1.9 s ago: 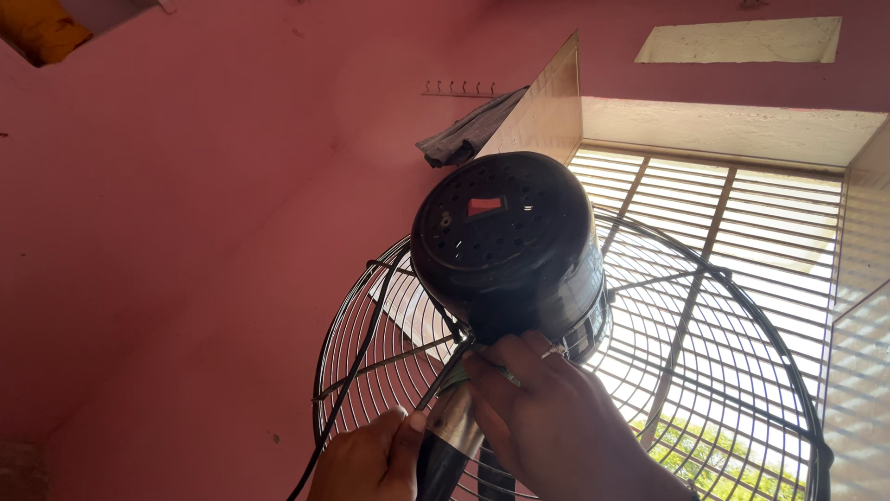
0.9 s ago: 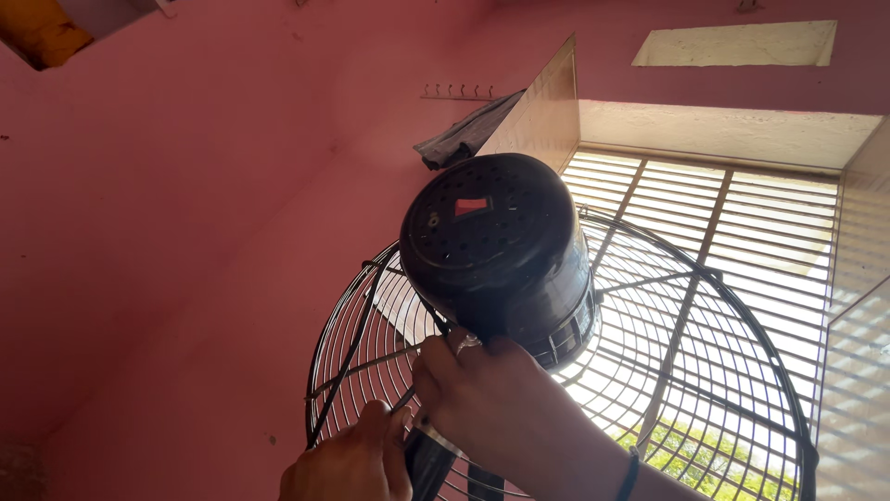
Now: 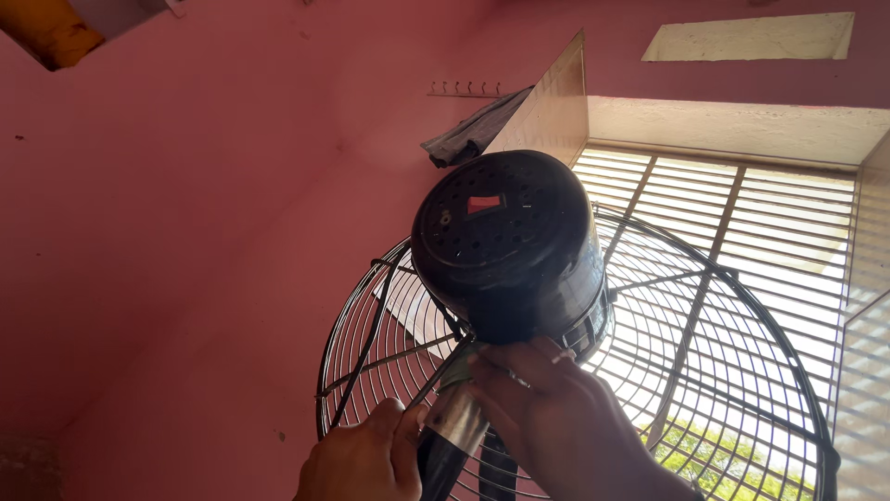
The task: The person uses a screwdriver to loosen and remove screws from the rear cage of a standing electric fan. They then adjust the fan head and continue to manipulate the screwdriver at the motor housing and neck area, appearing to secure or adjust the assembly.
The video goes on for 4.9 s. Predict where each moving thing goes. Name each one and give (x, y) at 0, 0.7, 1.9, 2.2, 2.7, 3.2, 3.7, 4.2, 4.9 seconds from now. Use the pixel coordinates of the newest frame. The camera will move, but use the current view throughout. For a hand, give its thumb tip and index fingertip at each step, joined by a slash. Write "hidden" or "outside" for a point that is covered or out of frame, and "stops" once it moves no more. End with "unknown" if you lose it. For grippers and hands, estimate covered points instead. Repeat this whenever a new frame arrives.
thin metal screwdriver: (435, 379) (443, 378) (441, 382) (442, 382) (446, 380) (431, 394) (423, 407) (419, 393) (437, 387)
left hand: (414, 414)/(395, 421) (418, 403)/(409, 455) (421, 410)/(408, 436) (418, 400)/(413, 432) (424, 400)/(418, 434) (426, 399)/(424, 442) (405, 417)/(389, 475) (398, 421)/(392, 439) (412, 415)/(411, 427)
right hand: (483, 404)/(475, 371) (489, 413)/(478, 379) (488, 412)/(474, 382) (487, 413)/(474, 384) (489, 412)/(477, 382) (464, 412)/(447, 371) (459, 417)/(471, 408) (486, 414)/(459, 364) (485, 416)/(472, 374)

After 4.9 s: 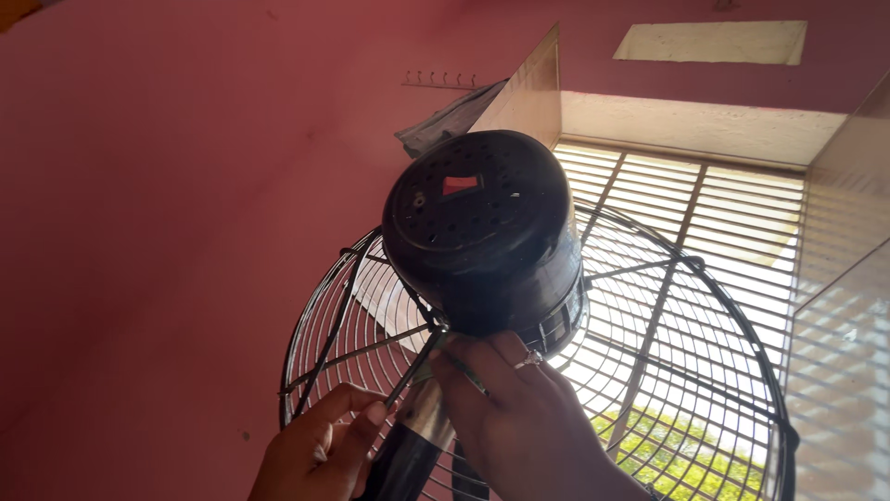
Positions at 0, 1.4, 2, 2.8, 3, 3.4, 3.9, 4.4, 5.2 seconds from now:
thin metal screwdriver: (407, 377) (419, 376) (397, 399) (406, 371) (407, 366) (408, 379) (414, 384) stops
left hand: (381, 407)/(379, 419) (393, 405)/(393, 420) (390, 415)/(391, 404) (377, 422)/(382, 383) (374, 420)/(376, 395) (383, 413)/(381, 401) (385, 421)/(392, 403) (386, 423)/(391, 398) (388, 424)/(391, 410)
right hand: (457, 405)/(443, 362) (451, 394)/(433, 355) (413, 409)/(425, 388) (452, 415)/(426, 369) (455, 421)/(430, 373) (456, 414)/(436, 374) (457, 410)/(440, 372) (450, 400)/(436, 368) (457, 408)/(443, 373)

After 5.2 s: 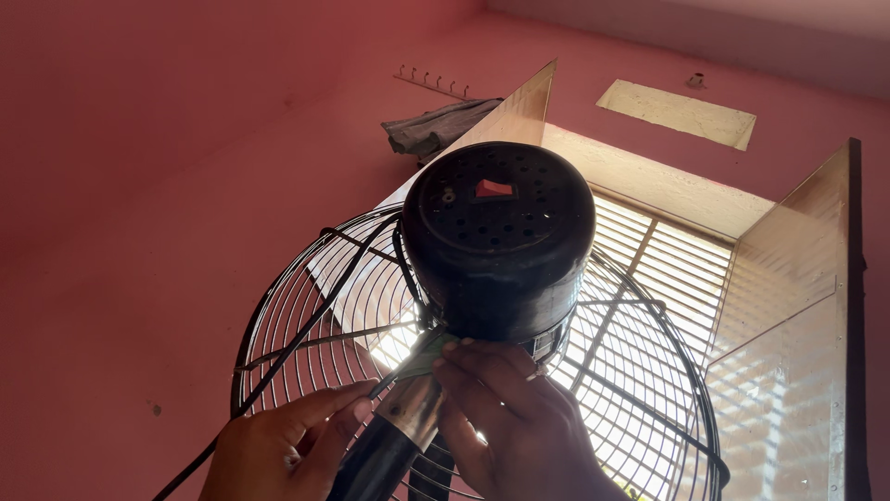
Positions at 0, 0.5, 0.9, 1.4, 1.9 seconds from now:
thin metal screwdriver: (391, 377) (390, 378) (371, 382) stops
right hand: (446, 405)/(440, 368) (444, 411)/(432, 370) (415, 397)/(416, 378) (396, 409)/(414, 378) (401, 399)/(402, 362)

